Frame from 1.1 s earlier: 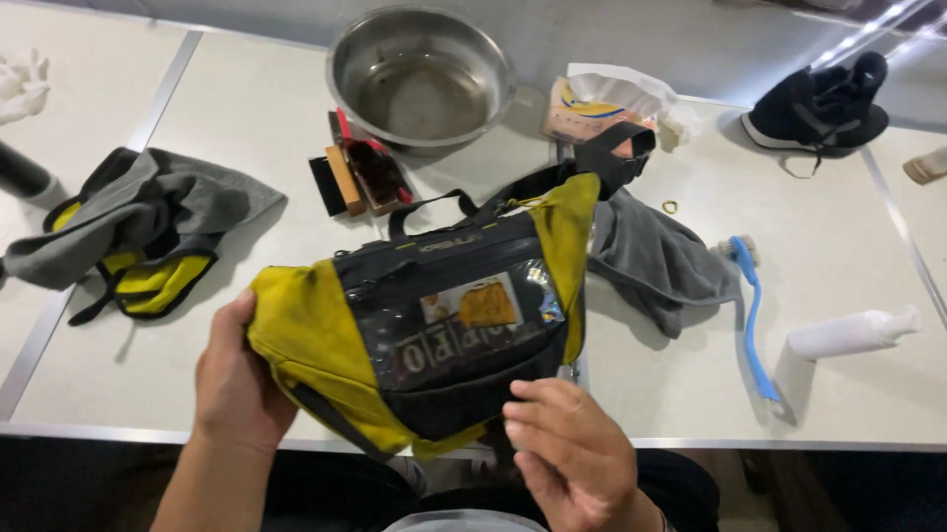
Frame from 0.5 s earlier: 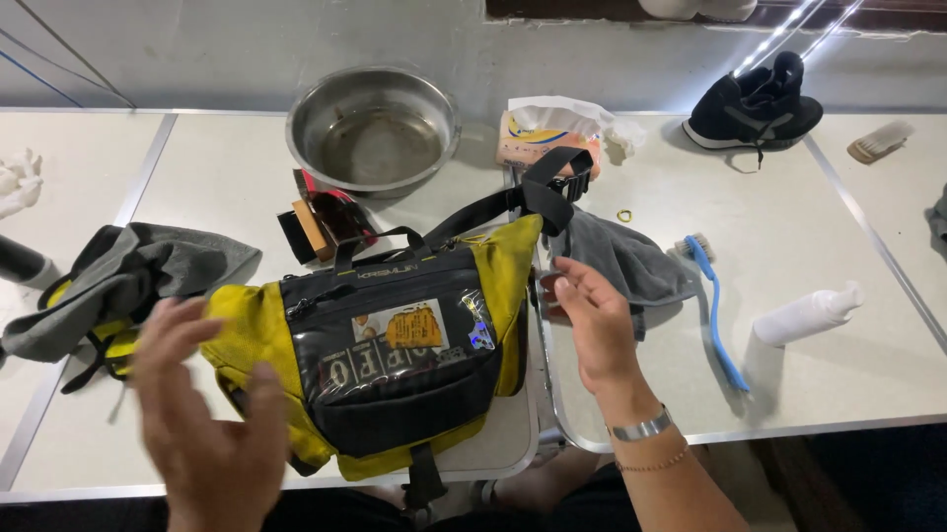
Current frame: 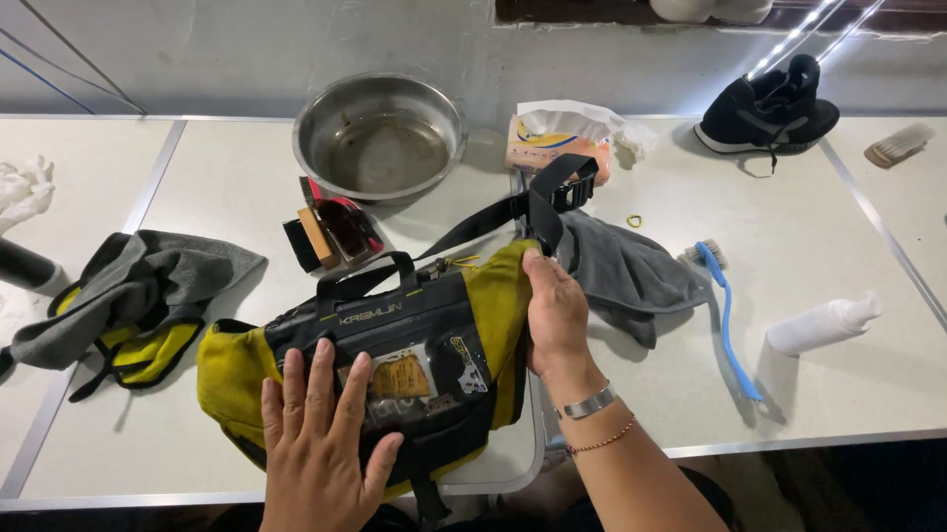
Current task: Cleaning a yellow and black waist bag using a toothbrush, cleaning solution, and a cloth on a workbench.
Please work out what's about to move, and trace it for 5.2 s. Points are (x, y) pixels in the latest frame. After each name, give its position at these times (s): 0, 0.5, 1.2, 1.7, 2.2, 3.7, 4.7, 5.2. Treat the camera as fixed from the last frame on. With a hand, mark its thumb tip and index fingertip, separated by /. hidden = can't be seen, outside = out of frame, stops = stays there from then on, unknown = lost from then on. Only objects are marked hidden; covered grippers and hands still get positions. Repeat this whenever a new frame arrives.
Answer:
yellow and black waist bag: (382, 362) (373, 371) (378, 389) (373, 393) (388, 387) (435, 381) (399, 404) (404, 403)
white foam pump bottle: (821, 325) (821, 325) (821, 325) (821, 325) (821, 325) (821, 325) (528, 308) (534, 304)
left hand: (402, 435)/(365, 359) (384, 417)/(370, 386) (478, 316)/(473, 291) (470, 295)/(465, 292) (463, 262)/(463, 280) (476, 353)/(431, 309) (474, 364)/(422, 296) (477, 365)/(423, 297)
right hand: (530, 253)/(517, 260) (537, 262)/(513, 254) (542, 275)/(547, 270) (504, 241)/(504, 255) (521, 251)/(518, 268) (798, 334)/(890, 330) (547, 330)/(493, 272) (545, 325)/(505, 273)

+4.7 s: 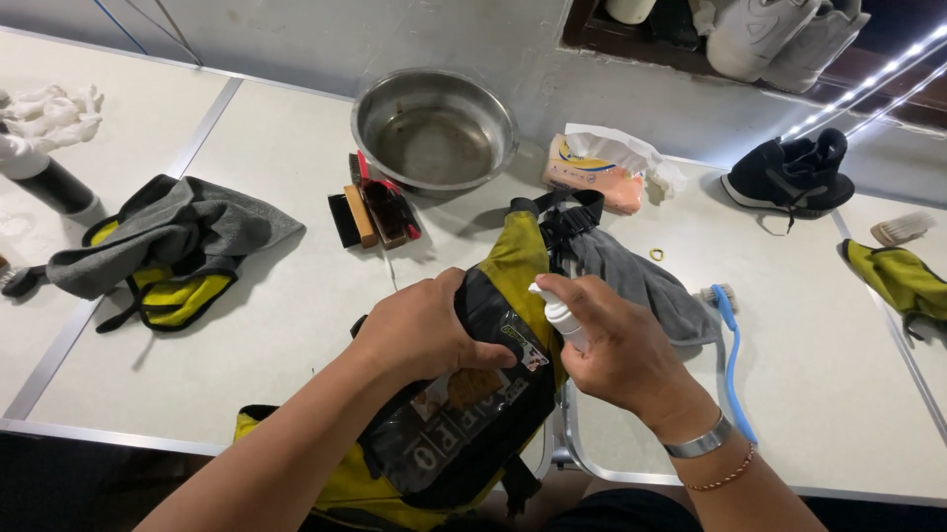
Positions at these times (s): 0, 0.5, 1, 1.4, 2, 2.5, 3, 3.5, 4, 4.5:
yellow and black waist bag: (436, 387) (441, 387) (446, 380) (445, 381) (441, 374) (452, 379) (452, 384) (475, 380) (512, 392) (510, 424)
white foam pump bottle: (565, 318) (568, 315) (826, 353) (831, 385) stops
blue long-handled toothbrush: (732, 359) (732, 359) (732, 359) (732, 359) (740, 334) (551, 349) (541, 315) (594, 314) (650, 397) (663, 263)
left hand: (514, 361)/(463, 289) (517, 362)/(464, 290) (516, 359)/(463, 293) (512, 352)/(464, 304) (481, 239)/(445, 242) (485, 227)/(493, 252) (452, 230)/(460, 257) (382, 245)/(410, 255) (462, 269)/(488, 290) (421, 303)/(445, 315)
right hand: (577, 342)/(540, 277) (572, 337)/(545, 281) (796, 352)/(875, 331) (795, 394)/(911, 402) (754, 380)/(746, 341) (612, 387)/(571, 339) (588, 355)/(548, 310) (609, 343)/(593, 308) (602, 421)/(621, 424) (608, 305)/(625, 293)

